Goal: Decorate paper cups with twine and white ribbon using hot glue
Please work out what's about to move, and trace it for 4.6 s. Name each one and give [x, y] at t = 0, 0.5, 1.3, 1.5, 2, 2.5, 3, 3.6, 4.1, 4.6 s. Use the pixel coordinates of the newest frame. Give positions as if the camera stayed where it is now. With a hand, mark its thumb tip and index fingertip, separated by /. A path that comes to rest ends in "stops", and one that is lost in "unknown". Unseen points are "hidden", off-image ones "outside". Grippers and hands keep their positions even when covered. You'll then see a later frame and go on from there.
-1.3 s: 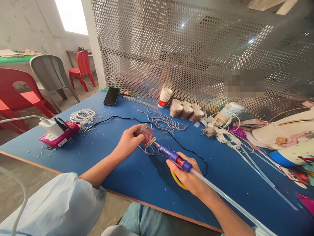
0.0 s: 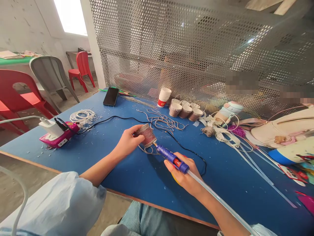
twine-wrapped paper cup: [148, 135] [148, 135] [147, 134] [147, 134] [147, 135] [147, 135] [147, 135] [137, 127] [136, 128] [134, 129]
blue hot glue gun: [173, 159] [173, 160] [173, 162] [173, 162] [175, 160] [174, 161] [174, 161] [200, 142] [214, 140] [211, 142]
left hand: [143, 138]/[149, 129] [142, 138]/[149, 128] [142, 137]/[148, 127] [142, 138]/[148, 128] [142, 140]/[149, 129] [142, 138]/[148, 128] [142, 139]/[149, 129] [137, 134]/[140, 128] [132, 126]/[136, 123] [119, 123]/[120, 120]
right hand: [166, 161]/[171, 166] [165, 161]/[171, 167] [166, 163]/[172, 168] [167, 162]/[172, 167] [168, 161]/[173, 166] [166, 163]/[171, 167] [166, 162]/[172, 167] [190, 141]/[191, 148] [203, 135]/[200, 140] unknown

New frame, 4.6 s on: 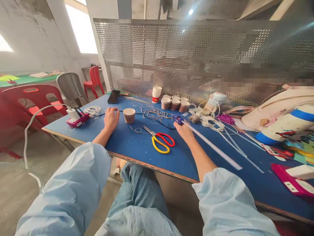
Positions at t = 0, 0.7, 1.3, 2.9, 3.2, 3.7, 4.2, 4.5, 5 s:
left hand: [118, 111]/[119, 110] [119, 116]/[118, 113] [120, 116]/[119, 113] [174, 130]/[173, 134] [173, 133]/[172, 135] unknown

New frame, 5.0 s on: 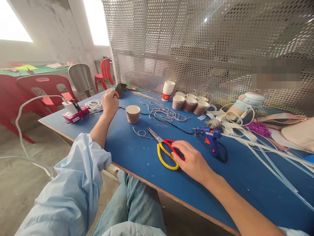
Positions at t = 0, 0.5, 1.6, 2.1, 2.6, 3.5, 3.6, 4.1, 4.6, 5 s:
red and yellow scissors: [165, 148] [165, 147] [205, 129] [184, 149] [190, 151] stops
short piece of twine: [141, 134] [141, 134] [157, 128] [150, 128] [169, 161] [167, 155] [165, 153] [156, 147] [158, 154] [182, 168]
left hand: [114, 97]/[118, 98] [131, 99]/[134, 98] [154, 124]/[152, 126] [157, 117]/[155, 119] [183, 148]/[180, 139] [121, 131]/[118, 123] [120, 130]/[115, 123] [116, 125]/[108, 117] [113, 127]/[108, 122] [106, 125]/[106, 122]
right hand: [174, 152]/[171, 148] [171, 152]/[169, 147] [207, 135]/[206, 132] [185, 147]/[184, 147] [186, 145]/[180, 144] [173, 148]/[168, 149] [168, 150]/[164, 152] [162, 153]/[159, 154] [168, 155]/[164, 155] [223, 169]/[214, 171]

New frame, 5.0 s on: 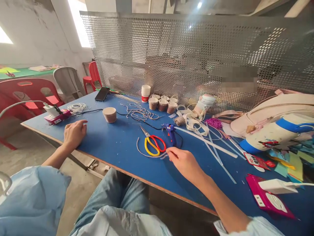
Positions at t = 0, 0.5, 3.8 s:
short piece of twine: [149, 155] [177, 154] [177, 156]
white printed ribbon: [195, 125] [195, 125] [208, 121]
left hand: [86, 124]/[87, 122] [116, 116]/[115, 111] unknown
right hand: [169, 151]/[165, 153] [203, 151]/[194, 147] [231, 105]/[229, 102]

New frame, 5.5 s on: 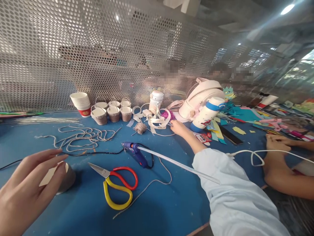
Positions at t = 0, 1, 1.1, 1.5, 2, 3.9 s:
white printed ribbon: [158, 121] [161, 114] [164, 110] [159, 113] [154, 118] [154, 118]
bunch of clear glue sticks: hidden [187, 128] [184, 124] [191, 109] [201, 86] [10, 107]
left hand: [63, 166]/[65, 159] [66, 168]/[73, 162] [66, 168]/[74, 163] [69, 163]/[78, 158] [66, 161]/[75, 156] [36, 108]/[35, 114]
right hand: [168, 127]/[170, 123] [175, 118]/[176, 122] [177, 114]/[176, 118] unknown

